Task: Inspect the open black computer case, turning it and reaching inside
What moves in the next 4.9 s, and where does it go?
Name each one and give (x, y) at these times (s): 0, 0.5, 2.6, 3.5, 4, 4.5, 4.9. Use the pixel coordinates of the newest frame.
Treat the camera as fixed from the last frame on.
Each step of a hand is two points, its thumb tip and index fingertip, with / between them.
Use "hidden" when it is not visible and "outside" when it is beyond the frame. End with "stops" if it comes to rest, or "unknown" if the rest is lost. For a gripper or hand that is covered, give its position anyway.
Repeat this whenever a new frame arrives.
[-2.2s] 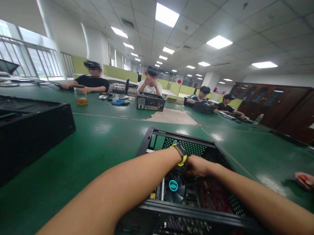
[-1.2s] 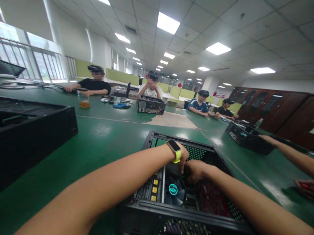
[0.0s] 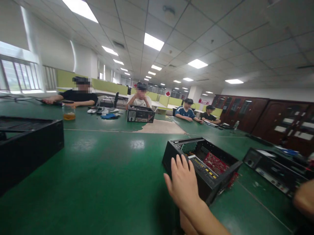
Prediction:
black computer case with red card and black fan: (179, 146) (183, 120) stops
black computer case with teal fan: (276, 172) (276, 172) (276, 172) (197, 160) (163, 188) (159, 194) (160, 195)
right hand: (169, 174)/(175, 158) (190, 179)/(194, 163) unknown

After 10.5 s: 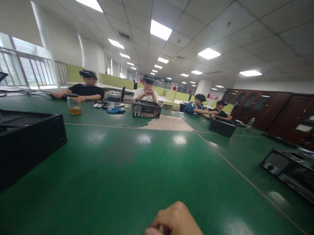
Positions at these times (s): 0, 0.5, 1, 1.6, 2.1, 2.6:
black computer case with red card and black fan: (290, 173) (290, 173) (290, 173) (207, 196) (174, 220) (172, 212)

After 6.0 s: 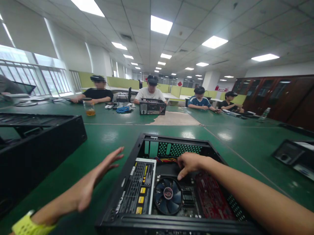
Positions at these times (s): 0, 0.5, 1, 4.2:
black computer case with red card and black fan: (179, 189) (197, 184) (221, 157) (216, 111)
right hand: (180, 182)/(182, 169) (179, 180)/(186, 174) (200, 174)/(202, 155) (283, 177)/(281, 170)

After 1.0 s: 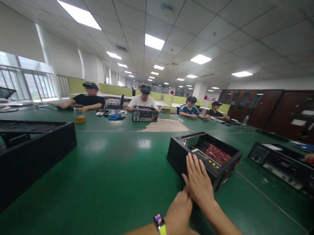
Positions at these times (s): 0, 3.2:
black computer case with red card and black fan: (205, 159) (198, 119)
left hand: outside/(193, 191) (141, 162)/(137, 146)
right hand: (184, 172)/(186, 156) (244, 168)/(244, 163)

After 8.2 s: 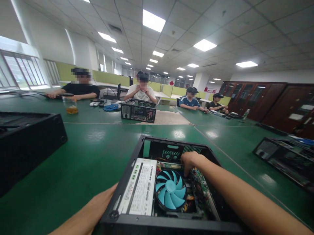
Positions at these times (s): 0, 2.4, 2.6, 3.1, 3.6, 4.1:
black computer case with red card and black fan: (287, 163) (287, 163) (287, 163) (287, 163) (287, 163) (207, 148)
black computer case with teal fan: (167, 189) (202, 115) stops
right hand: (187, 178)/(184, 167) (142, 166)/(143, 167) (151, 192)/(152, 199) unknown

